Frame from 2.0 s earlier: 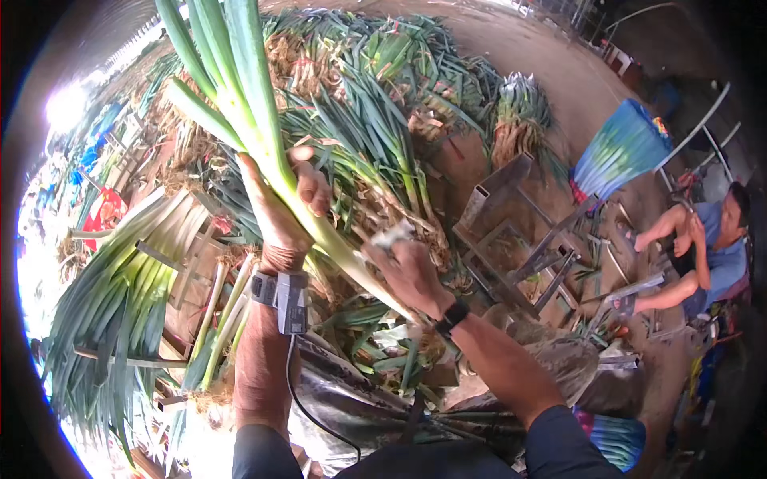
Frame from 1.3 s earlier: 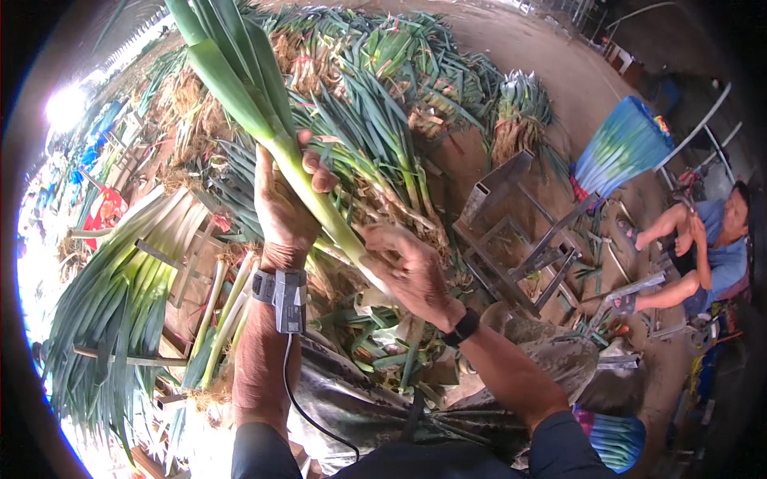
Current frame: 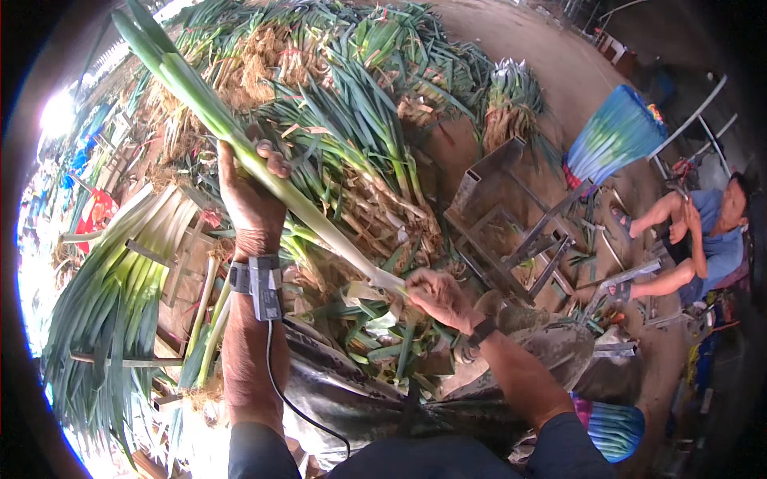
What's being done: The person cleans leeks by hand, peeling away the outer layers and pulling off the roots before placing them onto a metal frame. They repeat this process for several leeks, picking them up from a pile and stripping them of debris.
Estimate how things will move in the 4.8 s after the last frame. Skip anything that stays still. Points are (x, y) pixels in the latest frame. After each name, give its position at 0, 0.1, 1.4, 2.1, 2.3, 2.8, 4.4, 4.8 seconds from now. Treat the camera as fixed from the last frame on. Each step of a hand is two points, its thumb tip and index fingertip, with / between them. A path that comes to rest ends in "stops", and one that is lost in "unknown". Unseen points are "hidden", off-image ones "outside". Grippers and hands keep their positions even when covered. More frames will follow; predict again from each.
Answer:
leek with long white stalk: (264, 171) (272, 178) (287, 195) (275, 188) (281, 189) (262, 190) (140, 316) (159, 343)
left hand: (226, 141)/(262, 124) (222, 141)/(258, 124) (252, 150)/(262, 155) (243, 146)/(250, 152) (250, 143)/(260, 144) (223, 147)/(231, 150) (134, 314)/(133, 314) (156, 334)/(159, 339)
right hand: (414, 292)/(413, 289) (428, 307)/(429, 302) (432, 328)/(439, 324) (423, 318)/(427, 282) (419, 282)/(401, 265) (434, 338)/(436, 322) (403, 339)/(406, 327) (408, 341)/(413, 333)

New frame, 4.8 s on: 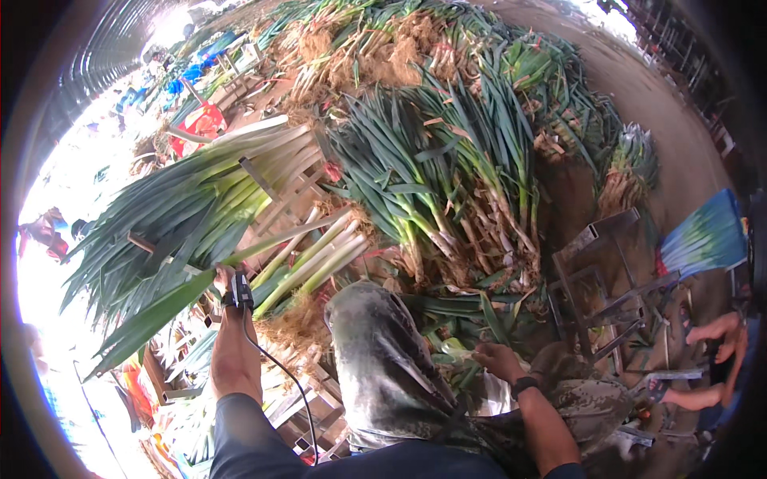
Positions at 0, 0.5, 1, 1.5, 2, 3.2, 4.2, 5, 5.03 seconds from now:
leek with thick green leaves: (521, 186) (521, 186) (521, 186) (521, 186) (524, 194) (541, 204) (550, 195) (544, 192) (548, 186)
left hand: (229, 254)/(229, 258) (267, 211)/(276, 214) (475, 178)/(476, 183) (526, 247)/(522, 236) (514, 243)/(507, 242) (532, 239)/(535, 246) (559, 195)/(556, 200) (552, 289)/(543, 292) (555, 279)/(541, 286)
right hand: (476, 357)/(481, 351) (487, 341)/(489, 331) (511, 361)/(513, 350) (522, 376)/(520, 366) (528, 362)/(530, 351) (513, 343)/(516, 332) (556, 261)/(538, 245) (564, 241)/(547, 250) (569, 241)/(551, 249)

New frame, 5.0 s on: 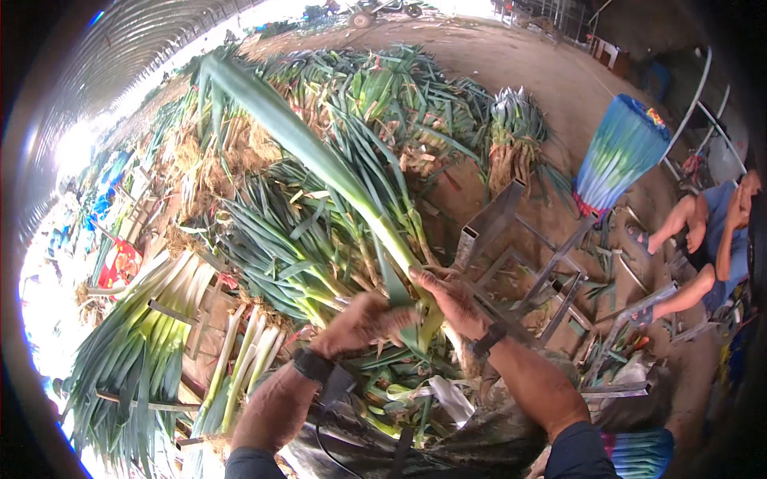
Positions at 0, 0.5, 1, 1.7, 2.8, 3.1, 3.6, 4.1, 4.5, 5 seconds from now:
leek with thick green leaves: (378, 225) (366, 231) (351, 237) (348, 240) (339, 233) (342, 238) (309, 239) (286, 236) (316, 235) (319, 236)
left hand: (413, 317)/(410, 325) (353, 234)/(364, 232) (352, 254)/(354, 247) (347, 236)/(358, 229) (328, 231)/(339, 212) (334, 236)/(338, 213) (294, 225)/(301, 206) (266, 222)/(273, 202) (296, 228)/(295, 204) (300, 228)/(298, 206)
right hand: (415, 271)/(410, 283) (398, 280)/(389, 285) (399, 287)/(397, 295) (398, 278)/(395, 297) (373, 301)/(379, 288) (374, 294)/(379, 288) (373, 324)/(378, 318) (415, 399)/(410, 392) (357, 296)/(361, 285) (358, 300)/(361, 290)

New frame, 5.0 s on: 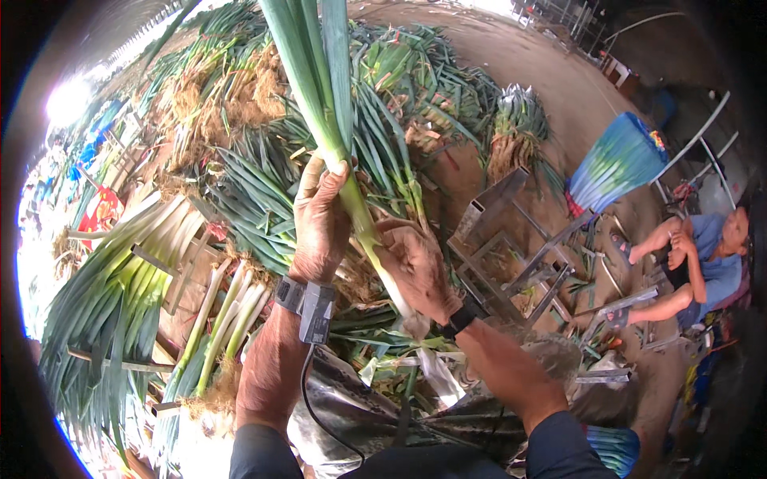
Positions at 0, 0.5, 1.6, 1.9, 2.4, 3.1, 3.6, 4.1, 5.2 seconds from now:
leek with thick green leaves: (345, 182) (299, 180) (296, 186) (316, 184) (323, 183) (328, 185) (326, 187) (321, 191) (318, 195)
left hand: (338, 167)/(335, 146) (288, 146)/(293, 134) (266, 153)/(277, 151) (287, 152)/(296, 148) (299, 157)/(304, 145) (303, 159)/(307, 144) (296, 155)/(311, 151) (288, 155)/(306, 152) (284, 155)/(306, 149)
right hand: (378, 251)/(384, 241) (407, 380)/(410, 372) (399, 341)/(405, 336) (386, 273)/(390, 260) (388, 271)/(392, 266) (389, 265)/(390, 258) (407, 257)/(401, 262) (392, 275)/(392, 266) (391, 271)/(392, 267)

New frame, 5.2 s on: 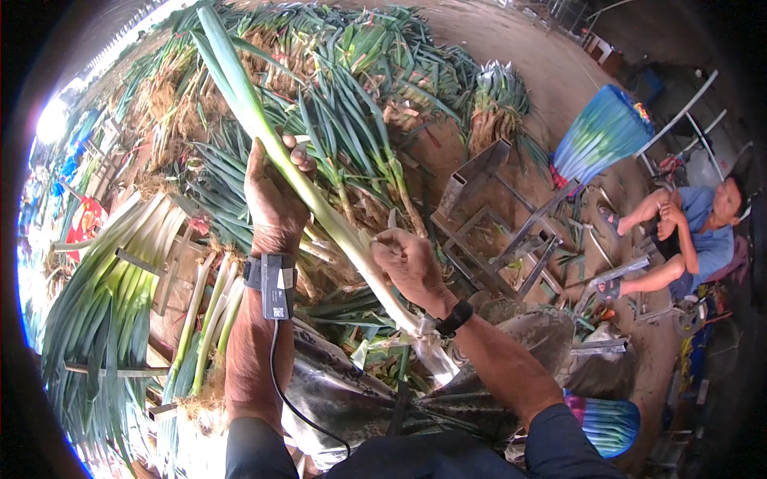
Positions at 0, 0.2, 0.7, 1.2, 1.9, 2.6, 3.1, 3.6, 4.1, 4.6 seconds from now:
leek with thick green leaves: (294, 175) (289, 176) (258, 189) (267, 182) (308, 171) (263, 179) (277, 176) (269, 177) (284, 175) (297, 177)
left hand: (257, 137)/(280, 129) (256, 131)/(284, 121) (202, 137)/(252, 114) (216, 135)/(262, 116) (289, 136)/(298, 131) (235, 135)/(245, 134) (236, 150)/(257, 138) (224, 149)/(244, 143) (246, 146)/(263, 138) (257, 139)/(278, 138)
right hand: (373, 248)/(374, 245) (386, 242)/(381, 247) (425, 300)/(429, 296) (369, 282)/(378, 273) (387, 264)/(391, 253) (409, 332)/(410, 325) (375, 279)/(383, 267) (401, 344)/(408, 340) (369, 273)/(376, 262) (373, 276)/(378, 267)

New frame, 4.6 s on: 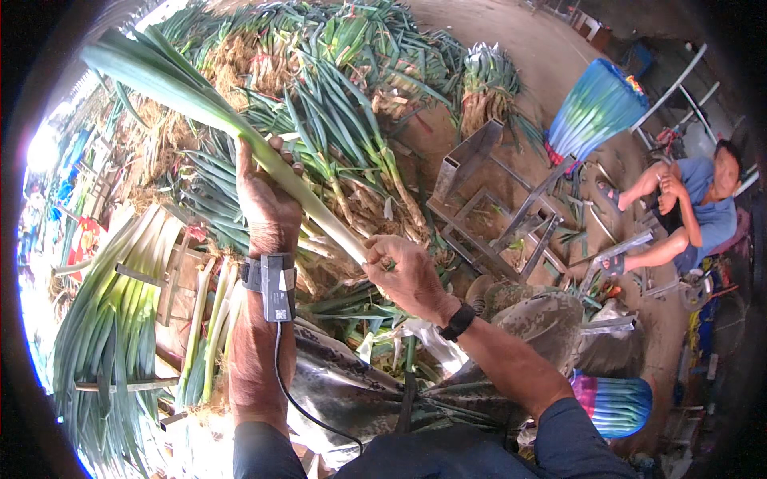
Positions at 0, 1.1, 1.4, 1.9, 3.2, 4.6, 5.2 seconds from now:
leek with thick green leaves: (282, 174) (264, 181) (262, 181) (275, 176) (245, 181) (223, 190) (211, 208)
left hand: (238, 139)/(259, 136) (239, 144)/(239, 147) (242, 143)/(240, 144) (244, 144)/(251, 139) (208, 152)/(210, 150) (170, 160)/(190, 142) (163, 181)/(178, 167)
right hand: (368, 267)/(373, 258) (390, 272)/(392, 267) (388, 271)/(389, 259) (381, 260)/(385, 246) (402, 272)/(407, 265) (391, 292)/(396, 257) (433, 329)/(428, 305)

